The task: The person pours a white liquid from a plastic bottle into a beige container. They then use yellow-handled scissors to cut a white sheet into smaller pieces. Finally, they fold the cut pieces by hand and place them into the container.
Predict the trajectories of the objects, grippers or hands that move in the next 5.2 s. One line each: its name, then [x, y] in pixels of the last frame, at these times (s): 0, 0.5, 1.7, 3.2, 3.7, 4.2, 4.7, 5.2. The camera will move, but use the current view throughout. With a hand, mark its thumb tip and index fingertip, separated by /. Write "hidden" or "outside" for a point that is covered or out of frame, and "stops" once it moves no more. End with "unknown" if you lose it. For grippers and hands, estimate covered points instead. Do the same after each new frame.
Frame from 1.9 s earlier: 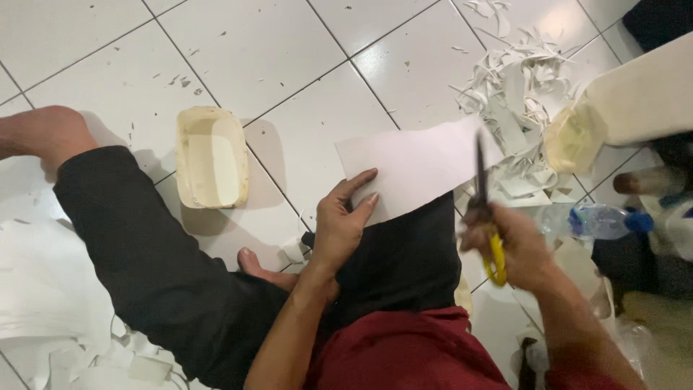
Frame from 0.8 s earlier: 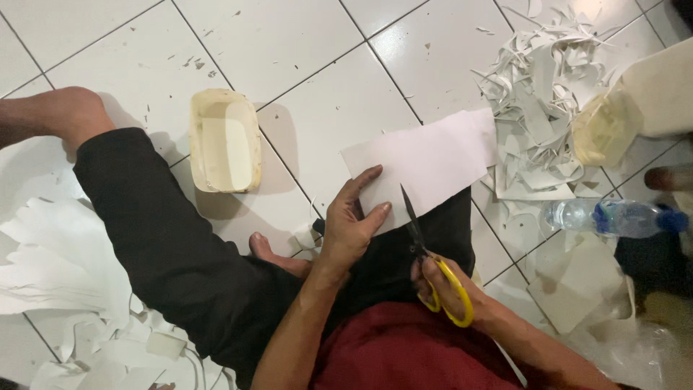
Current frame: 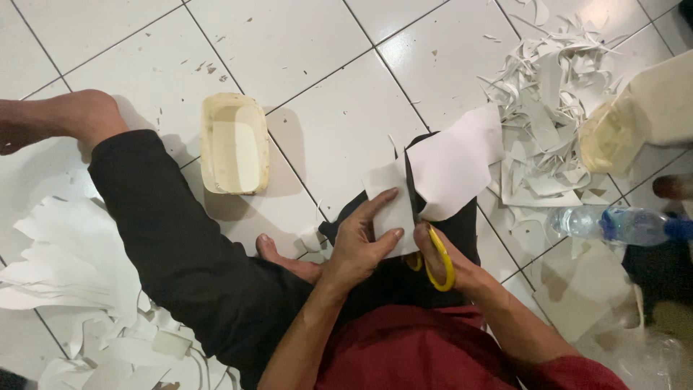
yellow-handled scissors: [420, 225] [440, 259] [487, 185] [482, 206] stops
small white piece rolled into a tube: [389, 206] [352, 213] [376, 234] [331, 219] stops
left hand: [405, 234]/[399, 190] [361, 213]/[324, 185] [370, 238]/[363, 220] [325, 221]/[324, 225] [318, 225]/[315, 227] [321, 225]/[316, 222] [311, 222]/[312, 223] [313, 225]/[312, 225]
right hand: [408, 230]/[403, 255] [427, 268]/[422, 265] [483, 205]/[500, 200] [329, 223]/[329, 208] [328, 215]/[330, 201] [331, 210]/[335, 198] [331, 208]/[334, 202] [333, 214]/[336, 204]

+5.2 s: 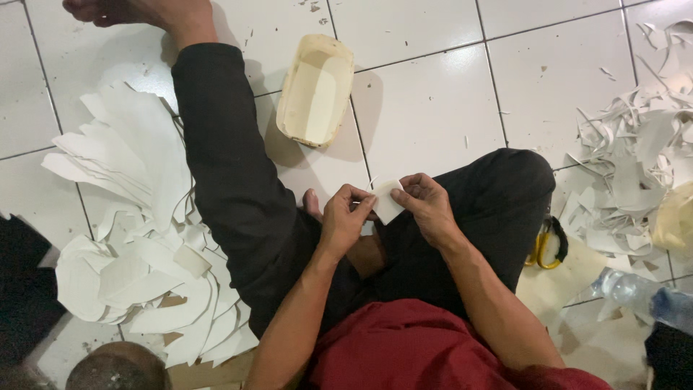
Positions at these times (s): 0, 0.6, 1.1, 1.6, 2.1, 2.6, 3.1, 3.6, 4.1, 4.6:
left hand: [372, 198]/[370, 198] [381, 204]/[379, 192] [379, 203]/[381, 191] [381, 200]/[377, 198] [381, 207]/[380, 198] [377, 210]/[380, 201] [381, 207]/[379, 198] [379, 208]/[382, 197] [380, 208]/[384, 200] [382, 209]/[377, 200]
right hand: [394, 194]/[398, 186] [387, 205]/[389, 193] [390, 205]/[389, 197] [389, 210]/[386, 201] [388, 204]/[387, 194] [394, 207]/[388, 201] [392, 200]/[385, 198] [388, 209]/[386, 201] stops

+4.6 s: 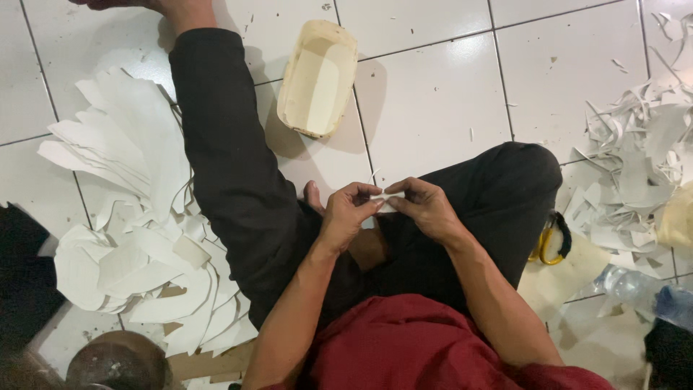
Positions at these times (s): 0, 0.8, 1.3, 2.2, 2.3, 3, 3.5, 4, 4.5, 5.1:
small white piece rolled into a tube: [386, 200] [387, 198] [388, 197] [378, 196] [377, 192] [354, 114] [352, 106] [420, 111] [440, 113] [433, 101]
beige plastic container: [317, 78] [317, 78] [317, 78] [317, 78] [317, 78] [317, 78] [330, 78] [403, 81] [416, 85] [415, 83]
long curved white cutout: hidden hidden hidden hidden hidden hidden hidden [145, 132] [115, 141] [300, 117]
left hand: [383, 202]/[378, 192] [390, 197]/[383, 191] [384, 209]/[381, 192] [224, 150]/[222, 136] [172, 165]/[155, 152] [174, 186]/[166, 178] [171, 182]/[166, 175] [181, 176]/[177, 180] [80, 138]/[82, 136] [288, 156]/[275, 132]
right hand: [388, 203]/[384, 194] [383, 202]/[381, 193] [387, 200]/[383, 192] [378, 201]/[374, 193] [375, 197]/[374, 189] [336, 116]/[345, 116] [340, 104]/[351, 107] [412, 108]/[417, 115] [432, 111]/[432, 115] [426, 106]/[429, 96]

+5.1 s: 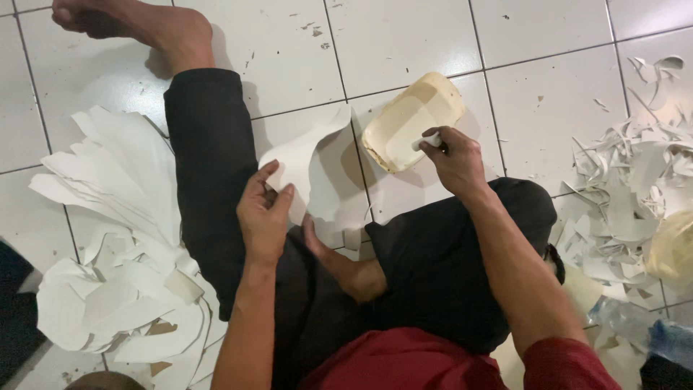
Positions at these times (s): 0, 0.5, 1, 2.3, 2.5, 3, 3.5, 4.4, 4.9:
small white piece rolled into a tube: [429, 141] [411, 139] [416, 132] [415, 155] [387, 187] [378, 190] [402, 153] [413, 136] [413, 150]
long curved white cutout: [300, 157] [320, 175] [333, 171] [340, 169] [338, 170] [340, 168] [336, 163] [341, 138] [360, 125]
left hand: [287, 195]/[275, 171] [318, 206]/[304, 176] [342, 196]/[336, 172] [350, 193]/[343, 169] [350, 196]/[342, 169] [351, 201]/[348, 168] [342, 197]/[335, 165] [354, 168]/[351, 140] [384, 154]/[384, 124]
right hand: [422, 145]/[424, 136] [409, 146]/[409, 142] [410, 138]/[414, 128] [407, 159]/[414, 147] [379, 196]/[386, 180] [371, 195]/[375, 182] [392, 157]/[398, 145] [408, 143]/[410, 132] [404, 157]/[410, 144]

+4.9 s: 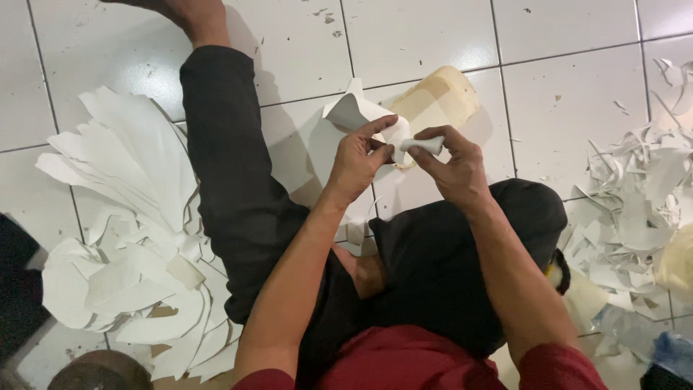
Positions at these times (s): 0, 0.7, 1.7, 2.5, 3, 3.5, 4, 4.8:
small white piece rolled into a tube: [422, 145] [421, 156] [442, 131] [413, 184] [400, 197] [420, 163] [432, 161] [415, 182]
beige plastic container: [428, 115] [428, 115] [428, 115] [418, 143] [412, 158] stops
long curved white cutout: [368, 117] [371, 118] [358, 116] [347, 120] [356, 126] [371, 131] [377, 134] [383, 134]
left hand: [392, 148]/[394, 117] [391, 155]/[395, 125] [370, 144]/[367, 114] [351, 144]/[340, 116] [362, 147]/[356, 122] [383, 166]/[384, 134] [388, 168]/[390, 134] [390, 173]/[393, 134]
right hand: [412, 152]/[420, 139] [413, 159]/[417, 149] [432, 135]/[442, 124] [409, 191]/[409, 179] [394, 203]/[397, 191] [413, 170]/[416, 162] [424, 167]/[431, 155] [406, 188]/[413, 176]

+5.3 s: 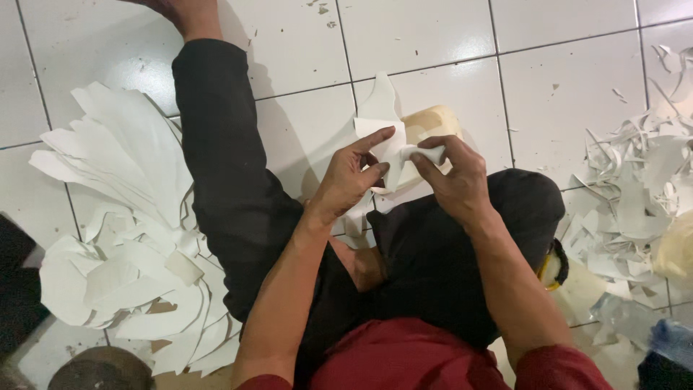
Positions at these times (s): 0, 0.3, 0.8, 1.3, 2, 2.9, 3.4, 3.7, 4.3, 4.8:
small white piece rolled into a tube: [423, 154] [415, 169] [411, 180] [414, 170] [434, 143] [394, 124] [350, 214] [413, 156] [413, 158] [436, 159]
long curved white cutout: [380, 125] [378, 126] [378, 126] [377, 127] [376, 129] [360, 140] [319, 179] [313, 169] [346, 178] [363, 188]
left hand: [386, 168]/[389, 131] [386, 165]/[386, 127] [381, 160]/[378, 123] [383, 165]/[380, 127] [376, 172]/[371, 132] [370, 178]/[363, 135] [316, 150]/[308, 128] [314, 154]/[305, 142] [354, 173]/[350, 143] [382, 172]/[385, 146]
right hand: [417, 157]/[423, 147] [407, 173]/[424, 176] [403, 183]/[412, 174] [407, 170]/[416, 169] [425, 137]/[426, 136] [379, 124]/[382, 120] [345, 223]/[343, 206] [402, 163]/[408, 151] [410, 165]/[414, 159] [429, 165]/[434, 152]

